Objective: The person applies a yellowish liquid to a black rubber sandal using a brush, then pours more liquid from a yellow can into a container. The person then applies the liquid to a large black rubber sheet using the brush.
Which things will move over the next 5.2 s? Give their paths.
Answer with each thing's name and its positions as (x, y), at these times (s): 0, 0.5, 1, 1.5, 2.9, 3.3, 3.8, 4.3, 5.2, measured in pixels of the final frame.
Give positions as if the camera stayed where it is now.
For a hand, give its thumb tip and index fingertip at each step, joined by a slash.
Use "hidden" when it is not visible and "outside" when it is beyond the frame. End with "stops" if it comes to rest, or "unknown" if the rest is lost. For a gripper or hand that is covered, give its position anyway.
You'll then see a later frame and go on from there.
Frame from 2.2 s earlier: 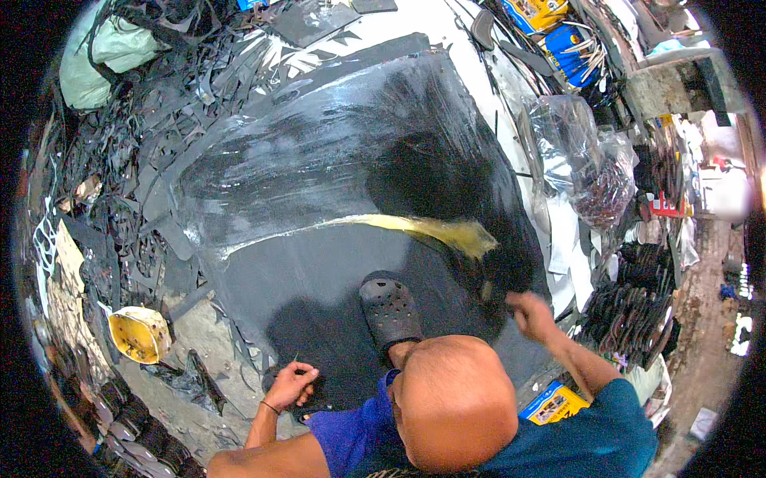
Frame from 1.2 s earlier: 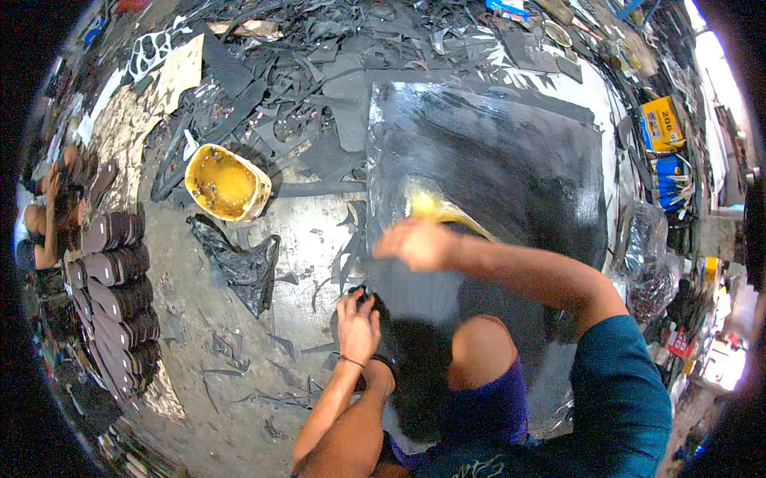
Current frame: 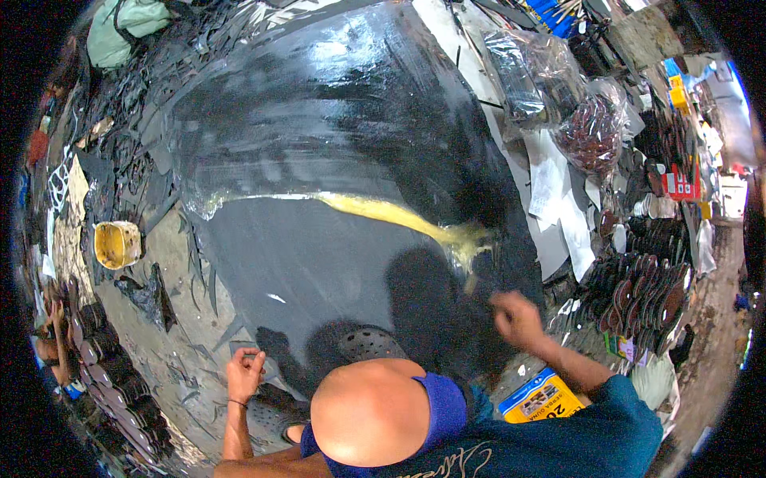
dark flat glue spreader: (483, 295) (341, 175) (233, 260) (339, 217) (311, 221) (284, 329) (385, 285) (529, 331) (533, 295)
left hand: (263, 354)/(257, 352) (281, 344)/(259, 334) (277, 344)/(273, 338) (277, 348)/(274, 351) (289, 365)/(288, 359) (297, 373)/(293, 363) (295, 377)/(288, 369) (310, 387)/(302, 368) (388, 360)/(403, 350)
right hand: (501, 307)/(497, 293) (340, 194)/(345, 183) (251, 260)/(238, 262) (348, 223)/(330, 225) (320, 238)/(318, 224) (289, 331)/(276, 337) (397, 291)/(377, 295) (545, 333)/(532, 324) (526, 302)/(530, 297)

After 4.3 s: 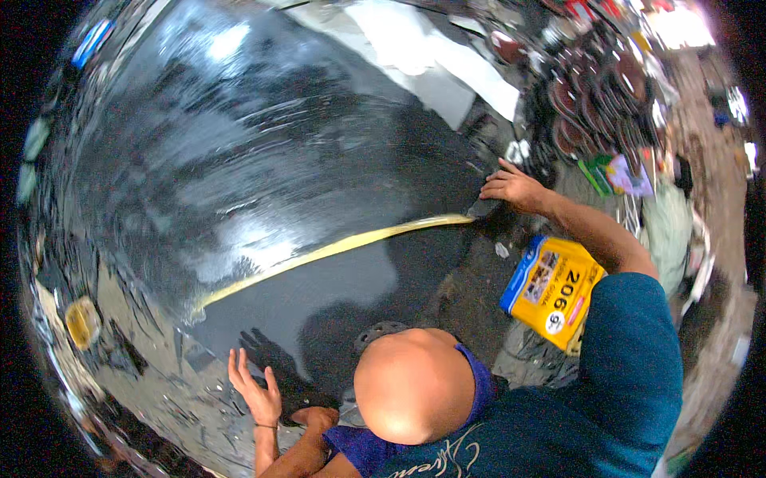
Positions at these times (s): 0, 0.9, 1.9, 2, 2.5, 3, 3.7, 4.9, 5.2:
dark flat glue spreader: (485, 203) (456, 157) (457, 182) (454, 168) (487, 205) (462, 188) (408, 76) (167, 175) (125, 243)
large black rubber sheet: (275, 179) (275, 179) (275, 179) (275, 179) (260, 174) (247, 177) (229, 151) stops
left hand: (263, 370)/(240, 350) (330, 306)/(336, 287) (337, 319)/(344, 301) (340, 327)/(339, 311) (274, 365)/(259, 375) (251, 358)/(248, 363) (204, 379)/(218, 366) (273, 317)/(276, 328) (278, 307)/(278, 320)
right hand: (505, 197)/(482, 193) (451, 167)/(457, 162) (478, 183)/(458, 169) (474, 190)/(458, 173) (479, 204)/(477, 206) (465, 186)/(467, 184) (414, 78)/(422, 73) (173, 182)/(174, 170) (133, 237)/(126, 240)

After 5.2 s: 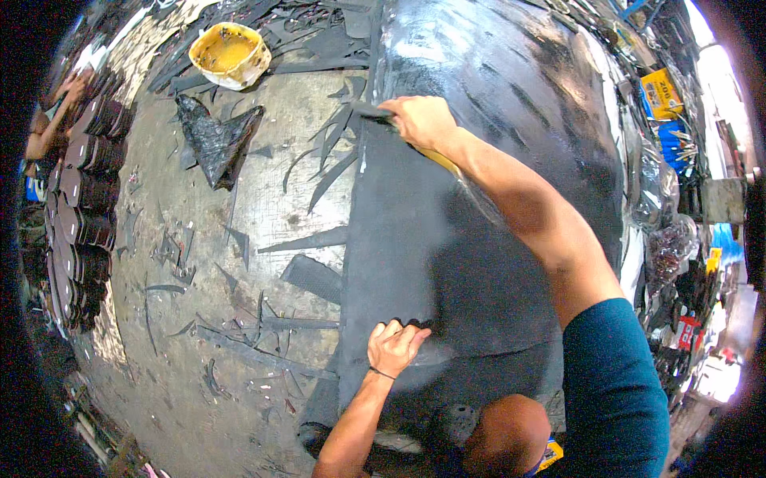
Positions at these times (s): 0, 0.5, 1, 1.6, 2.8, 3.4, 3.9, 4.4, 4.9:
dark flat glue spreader: (375, 114) (426, 176) (572, 316) (586, 293) (507, 280) (594, 316) (437, 259) (350, 309) (467, 294)
left hand: (425, 332)/(411, 338) (415, 332)/(400, 340) (389, 316)/(384, 319) (331, 340)/(345, 361) (354, 373)/(352, 384) (382, 369)/(361, 372) (283, 364)/(277, 370) (270, 388)/(274, 392) (280, 383)/(281, 387)
right hand: (392, 126)/(378, 114) (455, 168)/(431, 171) (588, 320)/(579, 307) (577, 301)/(580, 298) (524, 269)/(505, 272) (589, 331)/(594, 313) (448, 283)/(451, 270) (377, 322)/(354, 311) (482, 302)/(465, 285)

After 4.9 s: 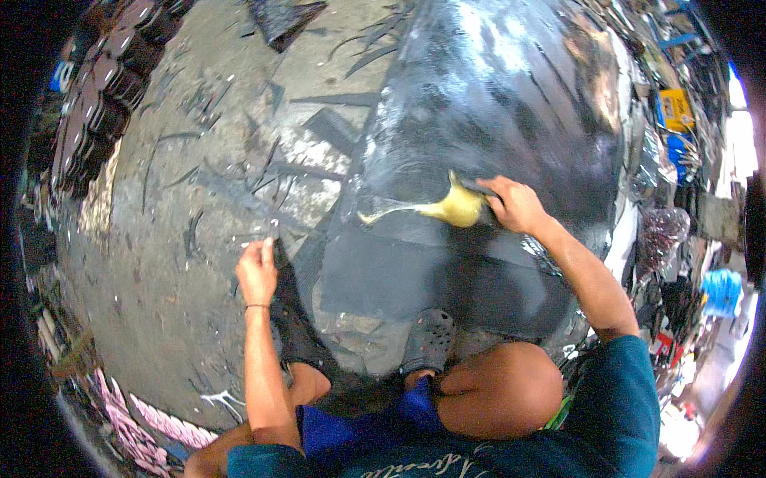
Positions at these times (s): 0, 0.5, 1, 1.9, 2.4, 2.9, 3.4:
dark flat glue spreader: (479, 191) (400, 233) (538, 297) (548, 223) (368, 201) (363, 301) hidden
large black rubber sheet: (491, 114) (491, 114) (491, 114) (491, 114) (491, 114) (501, 124) (498, 99)
left hand: (271, 237)/(270, 247) (306, 230)/(308, 244) (326, 211)/(320, 206) (329, 216)/(324, 210) (299, 213)/(300, 206) (337, 198)/(336, 202) (381, 108)/(388, 119)
right hand: (492, 201)/(479, 183) (414, 228)/(401, 225) (551, 301)/(541, 290) (547, 235)/(553, 227) (385, 227)/(377, 204) (379, 307)/(384, 290) (588, 285)/(581, 284)

